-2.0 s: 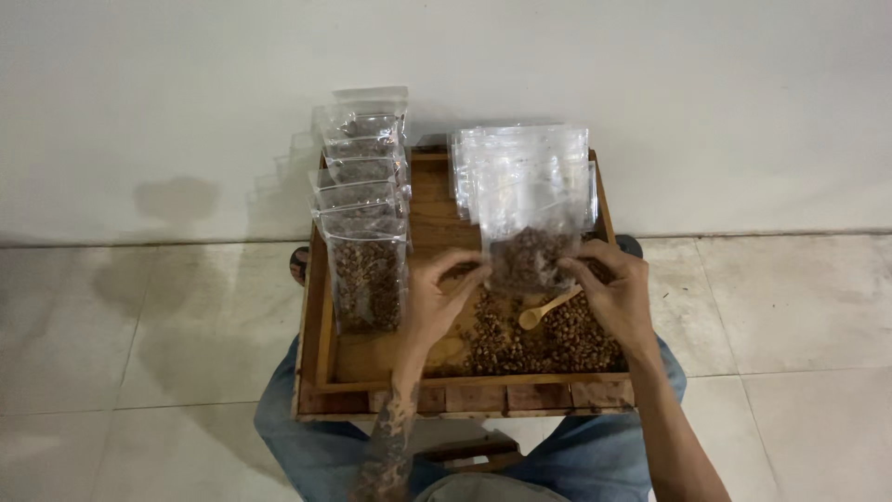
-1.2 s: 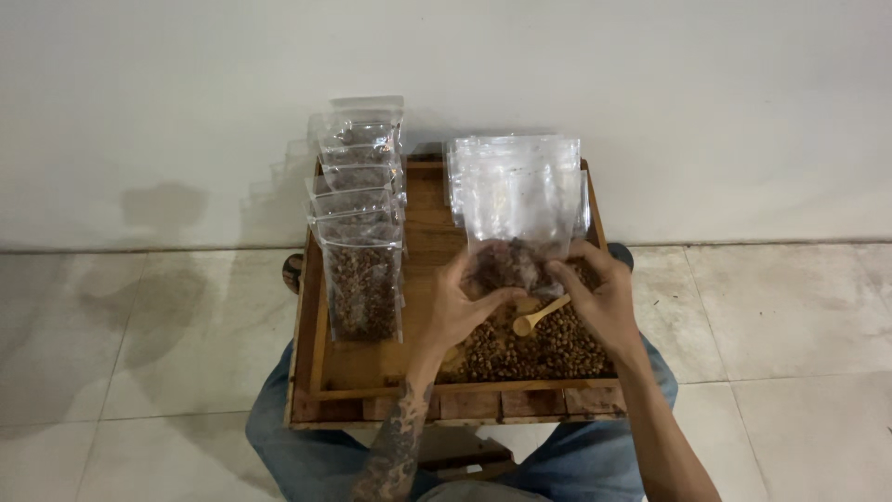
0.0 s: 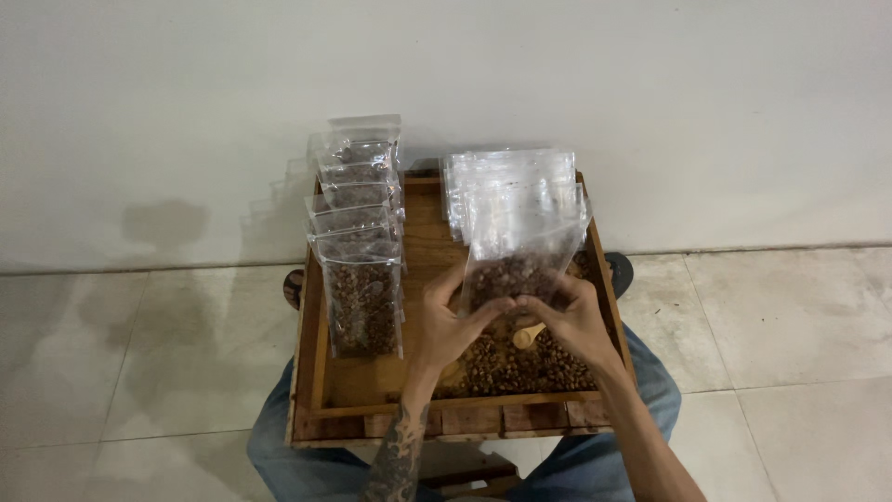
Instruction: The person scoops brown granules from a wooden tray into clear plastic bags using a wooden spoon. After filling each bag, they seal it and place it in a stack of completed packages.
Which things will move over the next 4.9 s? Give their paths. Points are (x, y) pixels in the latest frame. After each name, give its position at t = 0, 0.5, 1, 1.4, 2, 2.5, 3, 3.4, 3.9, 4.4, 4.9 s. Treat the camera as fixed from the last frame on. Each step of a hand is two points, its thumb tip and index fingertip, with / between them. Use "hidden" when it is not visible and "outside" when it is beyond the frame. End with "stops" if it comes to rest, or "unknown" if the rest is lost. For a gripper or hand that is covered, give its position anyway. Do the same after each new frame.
clear zip bag with brown granules: (516, 262) (492, 271) (473, 283) (474, 301) (489, 311) (496, 314) (504, 309) (490, 305) (492, 308) (502, 309) (500, 307)
small wooden spoon: (534, 332) (534, 332) (534, 332) (563, 298) (598, 318) (590, 319) (555, 272) (602, 270) (606, 320) (597, 302) (538, 269)
left hand: (511, 304)/(491, 255) (526, 303)/(453, 223) (499, 310)/(445, 237) (491, 330)/(457, 256) (497, 349)/(480, 271) (502, 352)/(488, 272) (512, 348)/(495, 265) (504, 343)/(480, 262) (502, 342)/(483, 265) (509, 348)/(494, 267) (511, 347)/(491, 264)
right hand: (512, 300)/(510, 291) (511, 316)/(506, 304) (571, 321)/(553, 307) (581, 301)/(571, 290) (585, 306)/(584, 311) (593, 295)/(589, 307) (550, 266)/(550, 266) (614, 262)/(610, 262) (601, 303)/(587, 296) (609, 276)/(599, 285) (543, 263)/(539, 267)

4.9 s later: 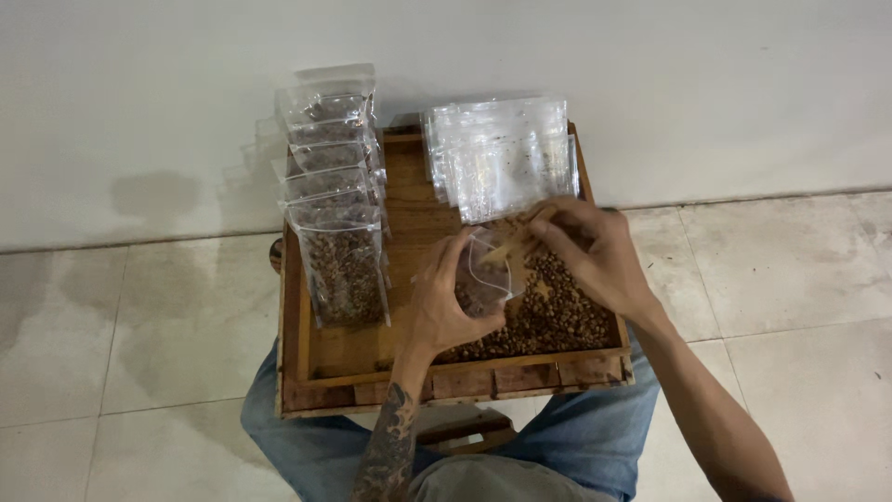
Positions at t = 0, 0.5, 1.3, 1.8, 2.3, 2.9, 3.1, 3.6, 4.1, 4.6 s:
clear zip bag with brown granules: (486, 273) (476, 276) (480, 276) (476, 275) (463, 271) (466, 272) (468, 271) (473, 271) (453, 271) (450, 271)
small wooden spoon: (511, 241) (562, 280) (562, 271) (494, 242) (534, 280) (537, 305) (545, 285) (506, 228) (522, 250) (518, 307)
left hand: (499, 314)/(476, 227) (488, 315)/(467, 231) (489, 315)/(469, 230) (489, 314)/(467, 228) (477, 312)/(449, 228) (475, 311)/(453, 228) (478, 311)/(455, 229) (486, 312)/(459, 229) (469, 307)/(435, 226) (465, 307)/(430, 226)
right hand: (531, 224)/(527, 229) (575, 254)/(571, 262) (578, 238)/(570, 248) (517, 233)/(513, 230) (555, 258)/(549, 264) (544, 281)/(542, 290) (563, 256)/(557, 267) (526, 197)/(524, 201) (549, 234)/(544, 233) (532, 290)/(525, 293)

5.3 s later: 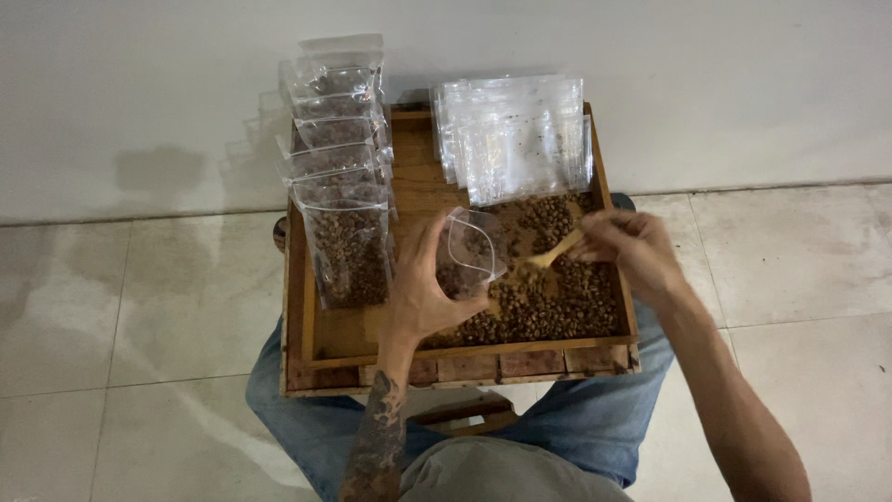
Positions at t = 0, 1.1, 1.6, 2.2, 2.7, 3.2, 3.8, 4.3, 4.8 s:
small wooden spoon: (556, 251) (548, 287) (550, 300) (560, 217) (554, 199) (510, 234) (530, 301) (554, 255) (503, 229)
right hand: (583, 221)/(578, 231) (573, 269)/(565, 271) (563, 276)/(563, 286) (598, 182)/(591, 191) (597, 180)/(588, 180) (525, 226)/(519, 224) (544, 277)/(537, 285) (591, 224)/(580, 231) (527, 211)/(524, 204)

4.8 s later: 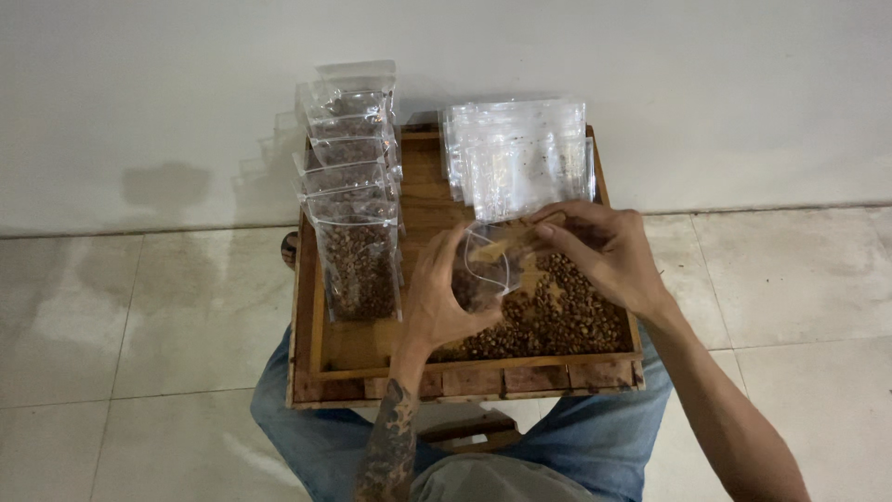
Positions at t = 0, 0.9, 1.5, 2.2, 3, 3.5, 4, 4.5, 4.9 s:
small wooden spoon: (507, 244) (552, 314) (563, 280) (543, 228) (581, 310) (576, 268) (505, 243) (583, 244) (598, 289)
right hand: (530, 227)/(527, 221) (563, 287)/(561, 301) (586, 255)/(580, 264) (582, 204)/(574, 200) (590, 281)/(587, 293) (597, 237)/(590, 248) (528, 228)/(522, 222) (609, 222)/(600, 225) (608, 262)/(599, 266)

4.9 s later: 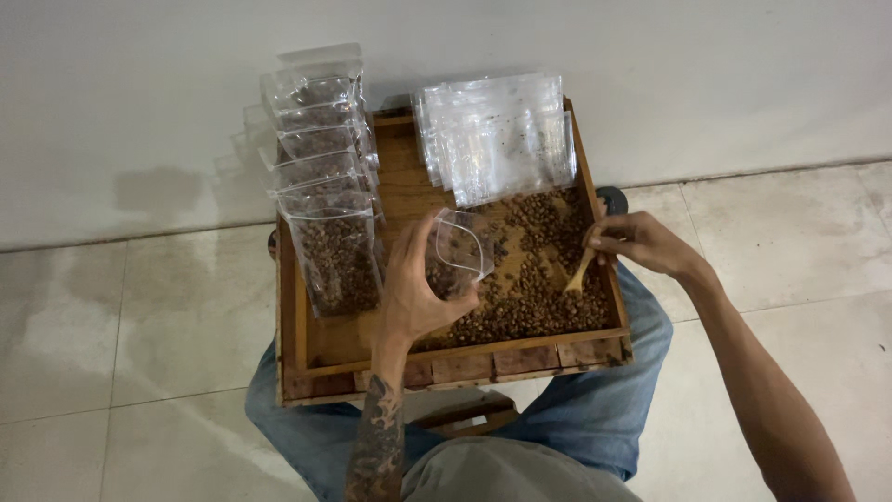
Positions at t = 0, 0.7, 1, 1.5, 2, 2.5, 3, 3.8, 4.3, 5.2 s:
small wooden spoon: (583, 268) (570, 235) (495, 207) (558, 199) (583, 255) (563, 292) (548, 236) (536, 273) (535, 301) (487, 220)
right hand: (591, 240)/(582, 244) (594, 194)/(584, 207) (513, 180)/(511, 184) (590, 186)/(582, 182) (601, 231)/(598, 234) (575, 259)/(569, 270) (584, 201)/(578, 212) (555, 260)/(550, 257) (549, 276)/(548, 291) (507, 197)/(510, 198)

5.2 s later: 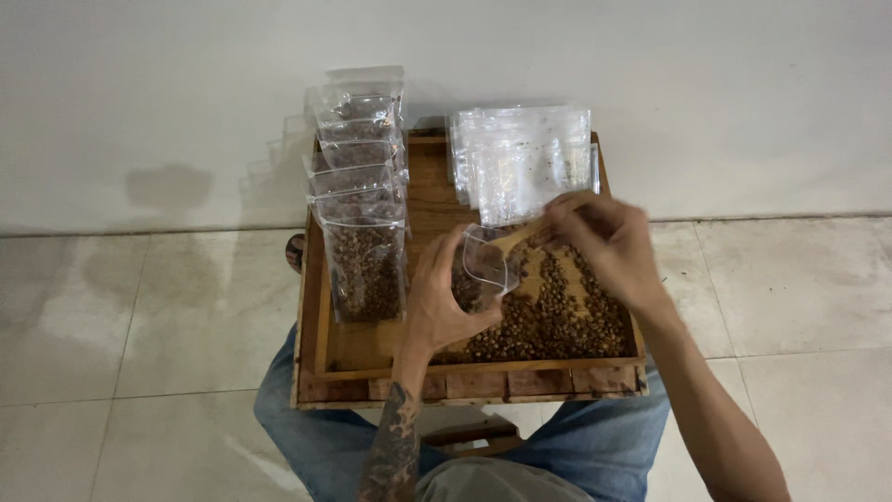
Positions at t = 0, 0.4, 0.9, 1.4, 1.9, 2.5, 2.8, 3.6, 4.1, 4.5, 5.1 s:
clear zip bag with brown granules: (484, 268) (468, 264) (474, 267) (476, 267) (484, 266) (467, 265) (460, 265) (473, 267) (488, 266) (472, 265) (470, 265)
small wooden spoon: (520, 236) (549, 245) (539, 315) (550, 298) (544, 221) (540, 256) (506, 311) (550, 286) (528, 221) (562, 219) (547, 320)
left hand: (494, 308)/(468, 225) (486, 300)/(453, 218) (490, 299)/(458, 218) (490, 300)/(458, 221) (500, 302)/(470, 224) (484, 295)/(451, 217) (476, 300)/(444, 221) (487, 301)/(455, 220) (499, 301)/(471, 223) (491, 301)/(455, 221) (483, 299)/(453, 222)
right hand: (541, 216)/(543, 216) (582, 229)/(574, 230) (551, 295)/(545, 302) (576, 273)/(566, 282) (581, 193)/(580, 201) (572, 248)/(565, 247) (530, 291)/(519, 297) (576, 262)/(566, 270) (552, 198)/(553, 200) (599, 206)/(594, 202) (559, 296)/(558, 310)

